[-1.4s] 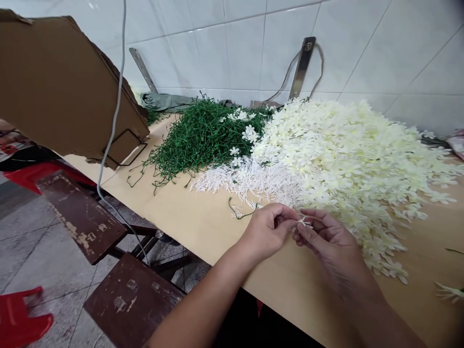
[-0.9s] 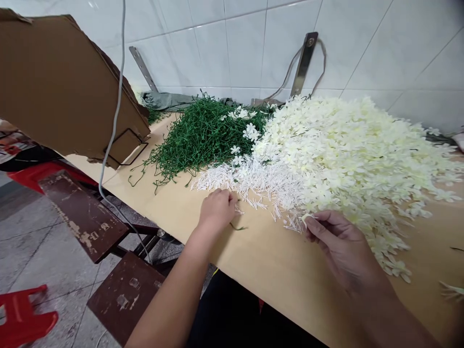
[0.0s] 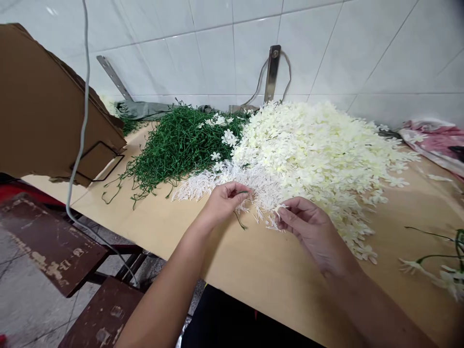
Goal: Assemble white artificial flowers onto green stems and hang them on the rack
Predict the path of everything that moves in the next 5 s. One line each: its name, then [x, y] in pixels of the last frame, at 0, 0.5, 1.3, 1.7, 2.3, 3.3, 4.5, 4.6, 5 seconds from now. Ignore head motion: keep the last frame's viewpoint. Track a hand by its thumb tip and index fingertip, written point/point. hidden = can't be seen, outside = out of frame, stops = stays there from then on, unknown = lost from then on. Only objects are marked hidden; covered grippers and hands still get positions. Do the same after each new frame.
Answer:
white artificial flower: [279, 210] [267, 204] [263, 212] [266, 212] [266, 209] [269, 222] [285, 204] [280, 206] [246, 202]
green forked stem: [239, 218] [233, 229] [236, 233] [236, 234] [231, 234] [235, 241] [260, 198] [256, 201] [223, 193]
left hand: [248, 195]/[249, 192] [262, 204]/[262, 206] [261, 209]/[264, 214] [261, 210]/[261, 219] [263, 210]/[257, 221] [265, 217]/[263, 229] [247, 201]/[256, 196] [248, 199]/[251, 200] [219, 180]/[218, 178]
right hand: [278, 209]/[281, 212] [267, 202]/[270, 206] [269, 211]/[266, 218] [267, 212]/[269, 217] [271, 210]/[270, 210] [268, 221]/[275, 221] [284, 205]/[293, 205] [279, 207]/[288, 208] [250, 221]/[237, 218]

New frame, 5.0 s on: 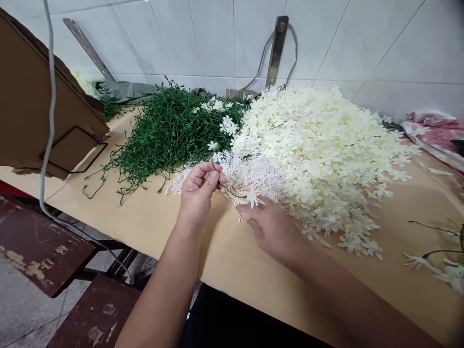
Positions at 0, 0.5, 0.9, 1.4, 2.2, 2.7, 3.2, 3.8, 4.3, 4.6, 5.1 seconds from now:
white artificial flower: [252, 199] [253, 239] [254, 242] [255, 242] [261, 240] [261, 241] [261, 247] [257, 251] stops
green forked stem: [227, 189] [239, 218] [245, 219] [247, 231] [252, 230] [252, 229] [251, 232] stops
white artificial flower: hidden hidden hidden hidden [286, 195] [285, 194] [277, 197] [274, 197] [273, 196] [272, 194] [281, 189]
white plastic stamen: hidden [272, 192] [307, 189] [309, 194] [293, 194] [291, 195] [283, 194] [279, 196] hidden hidden hidden
left hand: [221, 173]/[219, 171] [248, 198]/[245, 200] [253, 194]/[254, 197] [272, 191]/[270, 194] [287, 191]/[283, 186] [286, 190]/[283, 187] [286, 191]/[283, 191] [284, 195]/[281, 193] [285, 194]/[284, 198] [276, 188]/[274, 191] [278, 192]/[276, 189]
right hand: [254, 218]/[240, 215] [277, 193]/[272, 199] [309, 189]/[310, 190] [314, 195]/[306, 194] [290, 194]/[288, 202] [294, 196]/[292, 195] [285, 199]/[283, 202] [283, 199]/[277, 191] [281, 201]/[270, 191] [280, 198]/[275, 195] [285, 190]/[287, 190]

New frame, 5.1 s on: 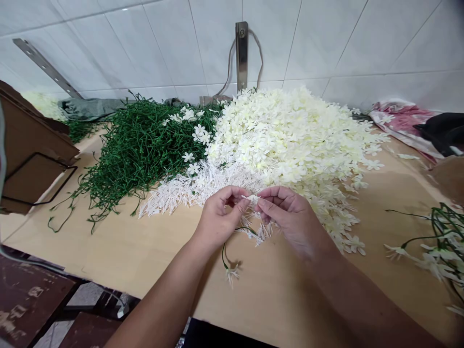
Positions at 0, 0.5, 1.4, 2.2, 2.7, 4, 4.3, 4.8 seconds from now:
white artificial flower: [231, 274] [232, 274] [229, 275] [217, 246] [251, 253] [252, 268] [247, 268] [245, 271]
green forked stem: [223, 252] [224, 252] [222, 256] [234, 207] [229, 241] [234, 250] [231, 251] [230, 252]
white artificial flower: [253, 199] [255, 198] [257, 198] [252, 222] [261, 210] [258, 212] [256, 211] [252, 214]
left hand: [251, 202]/[249, 199] [255, 197]/[249, 201] [256, 204]/[256, 203] [237, 207]/[243, 208] [243, 208]/[250, 213] [256, 214]/[254, 227] [256, 212]/[253, 225] [258, 217]/[253, 229]
right hand: [256, 201]/[260, 199] [258, 201]/[265, 196] [257, 202]/[262, 208] [251, 226]/[255, 233] [259, 210]/[264, 222] [257, 213]/[262, 227] [256, 213]/[261, 227] [251, 216]/[255, 228]

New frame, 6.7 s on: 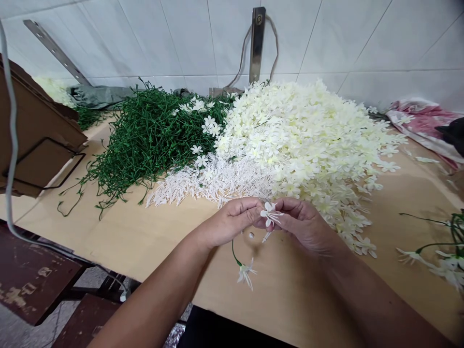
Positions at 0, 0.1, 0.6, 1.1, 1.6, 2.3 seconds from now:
white artificial flower: [245, 273] [247, 272] [264, 260] [269, 259] [254, 264] [254, 268]
green forked stem: [233, 248] [234, 248] [245, 244] [249, 244] [239, 244] [241, 247]
white artificial flower: [269, 214] [267, 216] [263, 209] [266, 204] [266, 205] [268, 208]
white plastic stamen: [275, 217] [273, 220] [266, 216] [267, 209] [269, 208] [273, 205]
left hand: [269, 210]/[269, 226] [269, 208]/[266, 225] [273, 200]/[260, 217] [271, 200]/[257, 217] [271, 199]/[259, 216] [275, 204]/[261, 220]
right hand: [269, 214]/[272, 220] [266, 215]/[271, 221] [263, 211]/[268, 216] [262, 208]/[271, 215] [270, 211]/[271, 209] [267, 210]/[272, 208]

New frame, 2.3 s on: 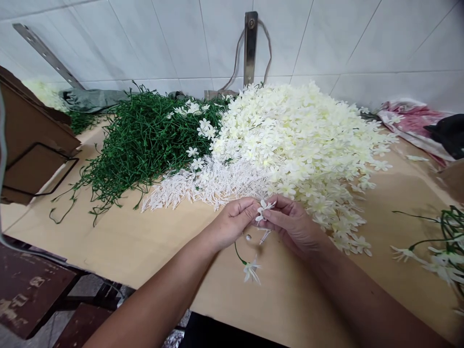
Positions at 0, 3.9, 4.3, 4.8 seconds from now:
white plastic stamen: hidden [203, 175] [256, 193] [289, 179]
left hand: [271, 206]/[257, 222] [202, 173]/[207, 175] [256, 196]/[253, 202] [253, 173]/[254, 167]
right hand: [263, 212]/[267, 210] [329, 254]/[313, 240] [258, 202]/[254, 192] [288, 184]/[285, 186]

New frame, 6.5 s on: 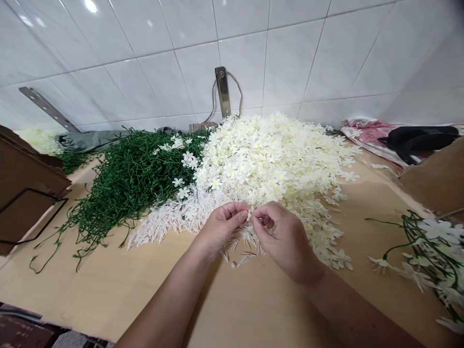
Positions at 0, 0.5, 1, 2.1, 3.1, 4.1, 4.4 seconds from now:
white plastic stamen: [251, 215] [248, 218] [250, 222] [247, 225] [251, 220] [232, 243] [235, 241]
white artificial flower: [249, 215] [249, 214] [248, 226] [244, 231] [249, 225] [228, 246] [231, 244]
green forked stem: hidden hidden hidden [171, 190] [202, 193] [239, 220] [238, 218]
left hand: [254, 213]/[250, 213] [252, 213]/[247, 217] [176, 196]/[175, 197] [169, 191]/[171, 195] [195, 194]/[200, 194] [247, 218]/[249, 223] [246, 214]/[244, 222]
right hand: [259, 217]/[256, 223] [248, 218]/[251, 213] [250, 222]/[255, 226] [245, 228]/[252, 232] [247, 225]/[252, 227] [240, 241]/[241, 250] [241, 242]/[241, 248]

